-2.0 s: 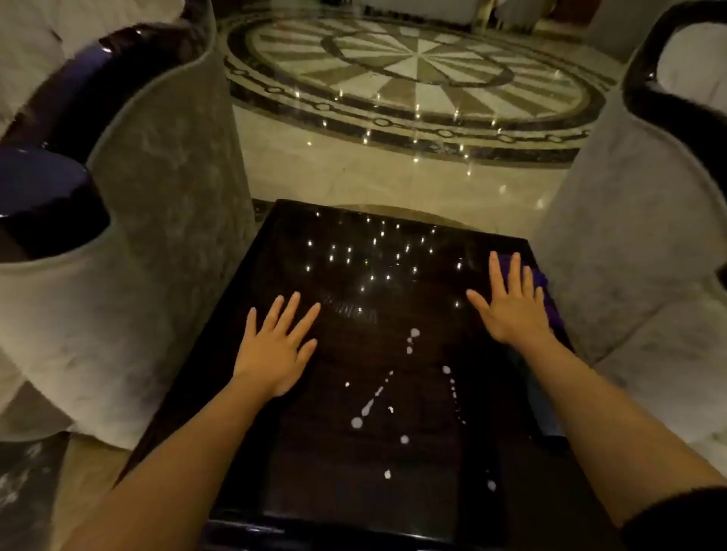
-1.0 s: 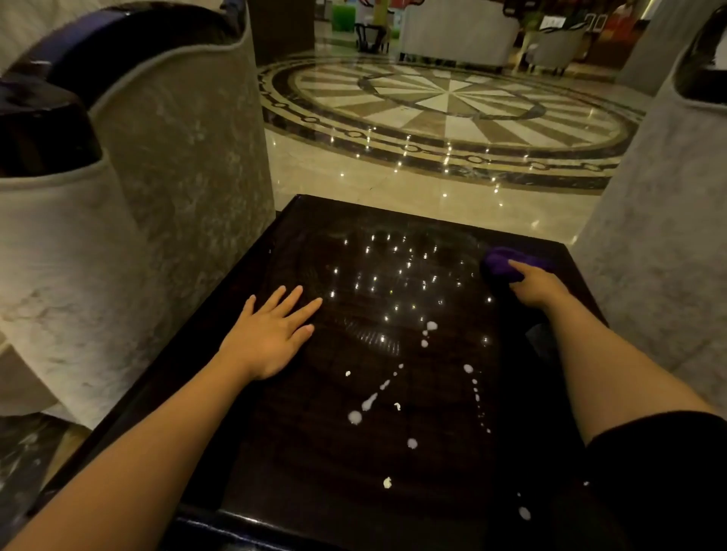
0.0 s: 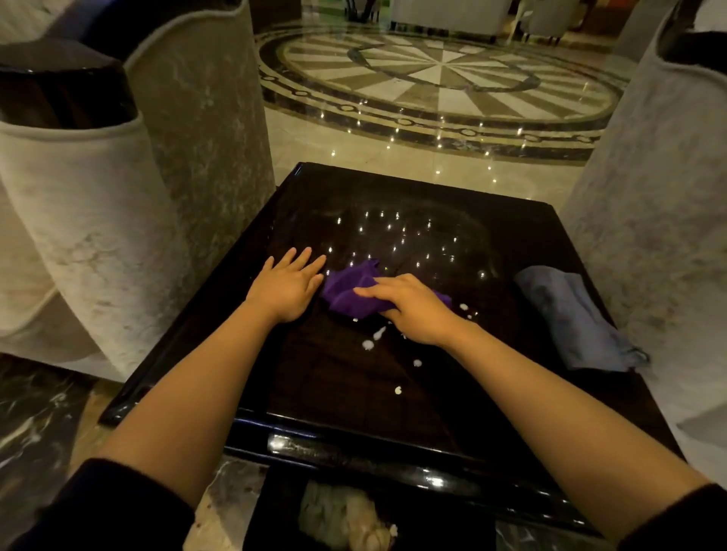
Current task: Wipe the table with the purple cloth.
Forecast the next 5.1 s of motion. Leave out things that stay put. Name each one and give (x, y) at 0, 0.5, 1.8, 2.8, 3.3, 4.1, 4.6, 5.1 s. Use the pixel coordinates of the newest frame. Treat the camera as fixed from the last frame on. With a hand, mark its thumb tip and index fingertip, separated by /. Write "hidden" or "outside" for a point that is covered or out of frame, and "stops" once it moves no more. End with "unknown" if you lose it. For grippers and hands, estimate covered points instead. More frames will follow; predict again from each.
purple cloth: (369, 291) (363, 354) (460, 248) (461, 344) (414, 443) (427, 264) (394, 266) (368, 389)
left hand: (319, 274)/(321, 252) (321, 294)/(324, 268) (319, 299)/(323, 274) stops
right hand: (382, 309)/(353, 286) (370, 374)/(340, 349) (475, 259)/(457, 229) (449, 357)/(439, 321) (399, 462)/(377, 411) (431, 256)/(419, 238) (384, 263)/(386, 252) (368, 415)/(343, 372)

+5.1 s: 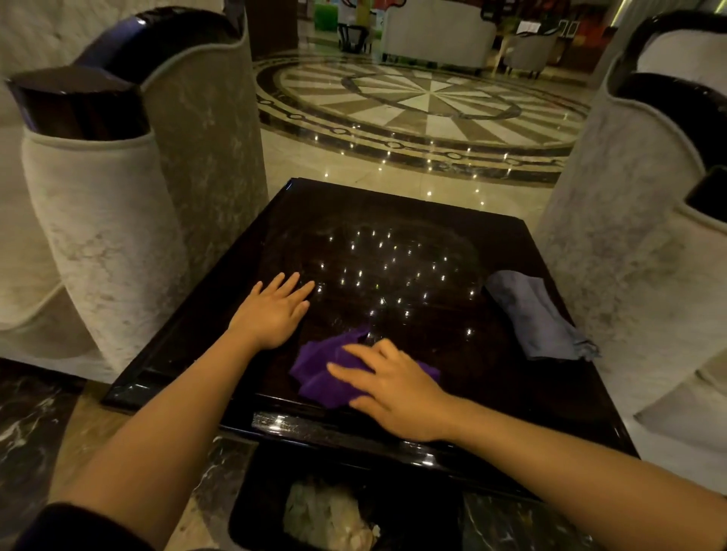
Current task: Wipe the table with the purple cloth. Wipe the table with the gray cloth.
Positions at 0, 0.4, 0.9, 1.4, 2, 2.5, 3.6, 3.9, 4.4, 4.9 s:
purple cloth: (346, 368) (354, 413) (453, 223) (483, 234) (497, 248) stops
gray cloth: (538, 316) (538, 316) (538, 316) (538, 316) (538, 316) (523, 309) (420, 272) (395, 293) (372, 375) (385, 354)
right hand: (347, 395)/(325, 358) (364, 422)/(337, 395) (462, 231)/(451, 216) (483, 242)/(492, 237) (490, 275)/(504, 243) (508, 299)/(505, 272) (395, 265)/(389, 245) (368, 301)/(353, 277) (332, 398)/(307, 368) (376, 354)/(347, 329)

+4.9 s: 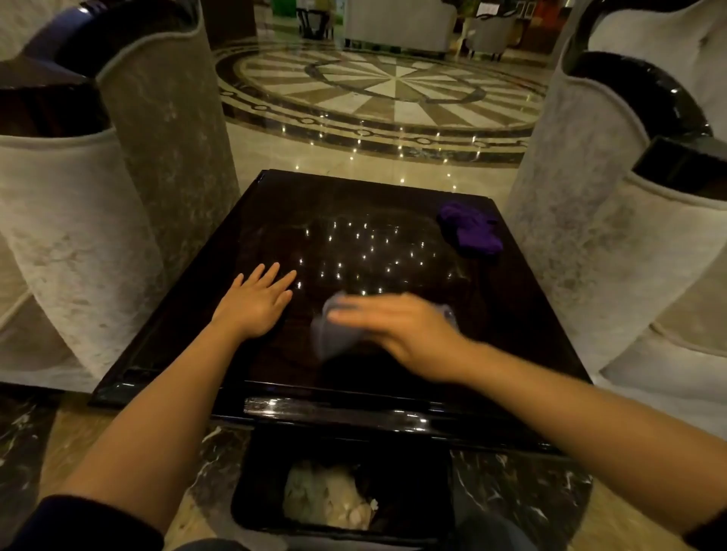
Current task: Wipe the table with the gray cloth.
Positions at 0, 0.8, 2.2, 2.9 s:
gray cloth: (369, 326) (433, 270) (418, 300) (493, 272)
right hand: (361, 331)/(331, 310) (408, 270)/(405, 246) (402, 296)/(397, 260) (467, 265)/(493, 249)

